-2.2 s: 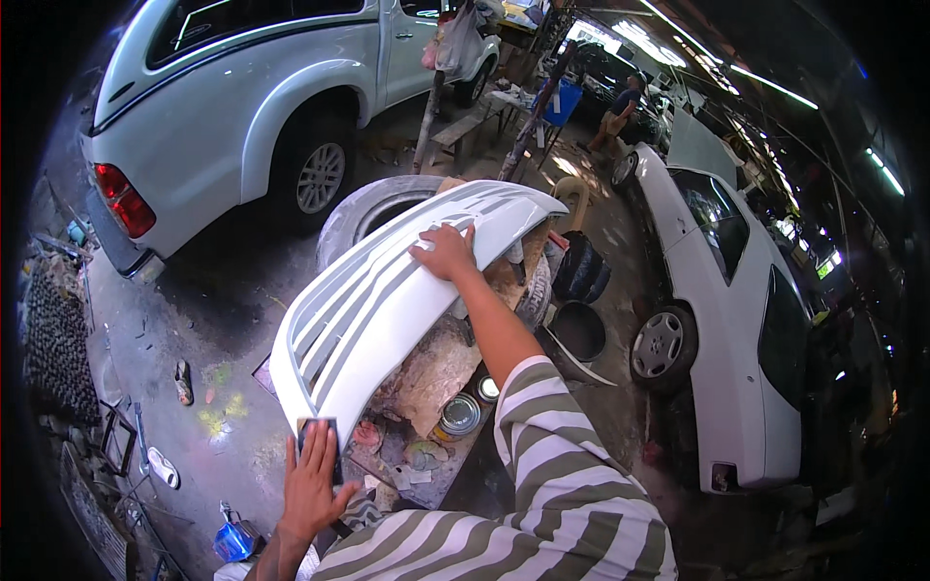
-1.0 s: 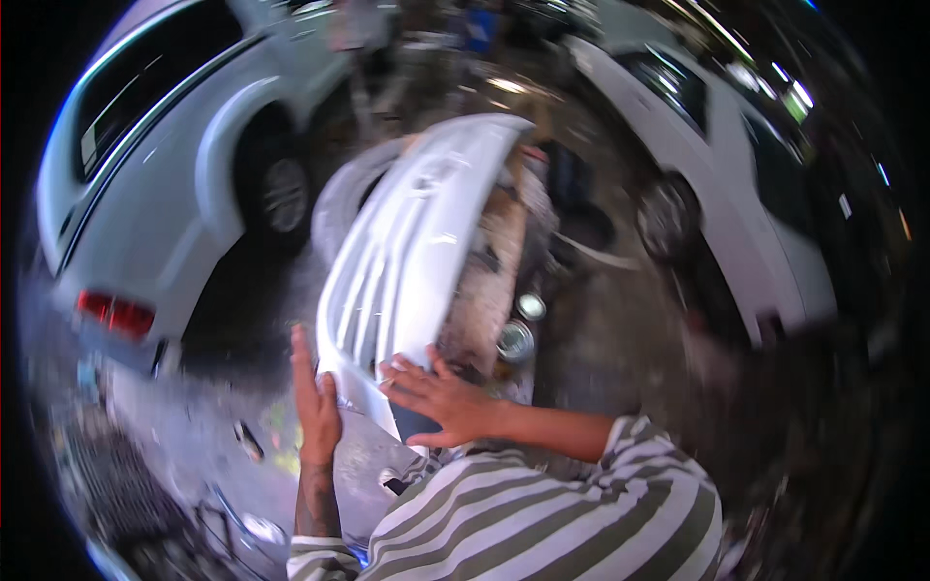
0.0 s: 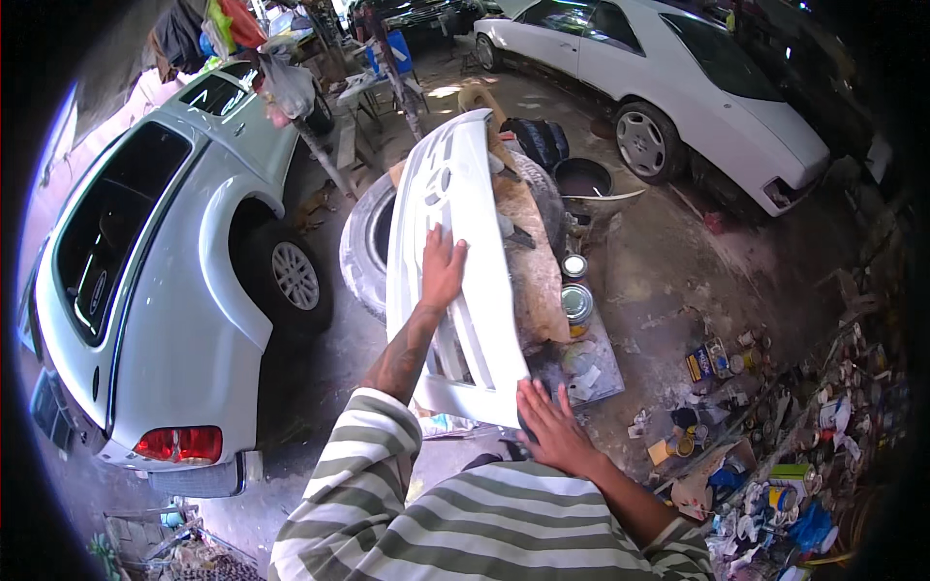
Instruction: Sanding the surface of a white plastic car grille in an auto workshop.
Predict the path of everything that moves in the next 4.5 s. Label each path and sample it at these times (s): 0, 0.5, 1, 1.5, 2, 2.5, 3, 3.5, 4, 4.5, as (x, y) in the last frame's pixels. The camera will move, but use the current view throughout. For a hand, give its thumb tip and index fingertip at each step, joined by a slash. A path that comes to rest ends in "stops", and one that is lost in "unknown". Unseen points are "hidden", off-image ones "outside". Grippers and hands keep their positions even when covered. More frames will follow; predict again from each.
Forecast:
white plastic car grille: (459, 232) (452, 237) (451, 240) (465, 266) (467, 271) (467, 275) (454, 255) (444, 244) stops
dark blue sanding pad: (529, 414) (538, 403) (556, 415) (572, 404) (539, 413) (485, 403) (502, 412) (529, 418) (520, 423) (549, 439)
left hand: (466, 245)/(457, 233) (466, 239)/(469, 240) (466, 240)/(470, 243) (469, 231)/(469, 232) (469, 234)/(471, 235) (479, 237)/(478, 234) (479, 242)/(479, 235) (469, 247)/(470, 252) stops
right hand: (523, 438)/(523, 394) (522, 430)/(532, 389) (557, 433)/(564, 406) (563, 407)/(585, 399) (564, 445)/(539, 409) (518, 445)/(483, 418) (524, 449)/(490, 408) (551, 450)/(512, 415) (548, 460)/(512, 427) (548, 458)/(534, 419)

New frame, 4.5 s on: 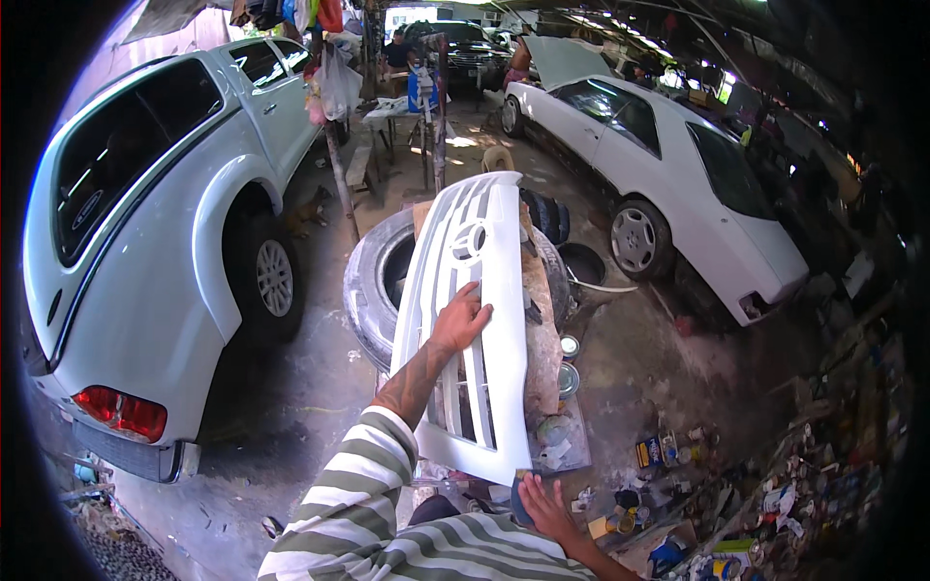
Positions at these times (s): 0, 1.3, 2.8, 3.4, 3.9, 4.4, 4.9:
dark blue sanding pad: (526, 497) (515, 446) (511, 416) (526, 474) (510, 480) (488, 466) (527, 482)
left hand: (489, 308)/(482, 317) (492, 294)/(479, 303) (484, 288)/(484, 298) (486, 290)/(482, 300) stops
right hand: (521, 515)/(517, 477) (502, 479)/(512, 435) (496, 451)/(508, 407) (519, 499)/(521, 457) (530, 515)/(503, 481) (512, 504)/(484, 469) (527, 514)/(511, 476)

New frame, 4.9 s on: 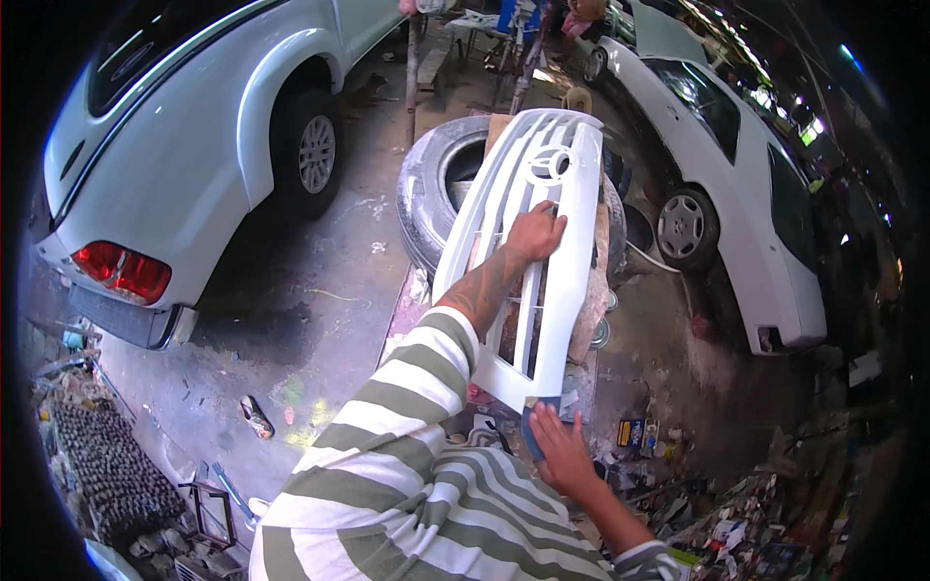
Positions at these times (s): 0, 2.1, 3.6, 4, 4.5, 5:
dark blue sanding pad: (541, 424) (515, 413) (513, 407) (509, 406) (524, 412) (525, 418)
left hand: (564, 219)/(550, 230) (579, 243)/(569, 234) stops
right hand: (529, 457)/(528, 413) (502, 401)/(543, 409) stops

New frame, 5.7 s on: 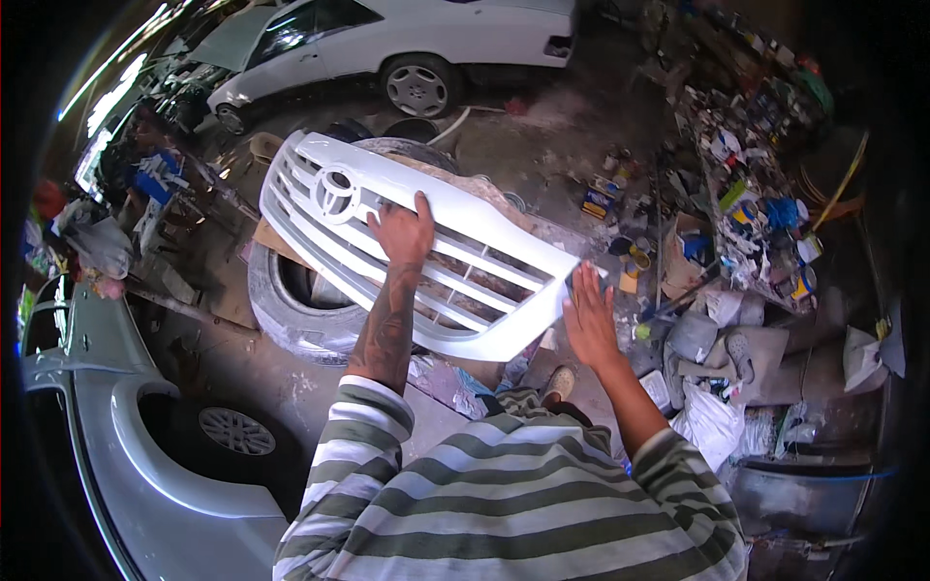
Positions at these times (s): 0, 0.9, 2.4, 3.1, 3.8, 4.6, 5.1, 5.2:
left hand: (424, 197)/(408, 207) (424, 208)/(412, 211) (403, 219)/(393, 226) (406, 217)/(394, 227) stops
right hand: (571, 309)/(584, 275) (606, 317)/(586, 287) (607, 319)/(580, 295) (609, 318)/(581, 292) (596, 318)/(568, 293) (595, 313)/(568, 287) (587, 311)/(559, 283) (596, 315)/(567, 289)

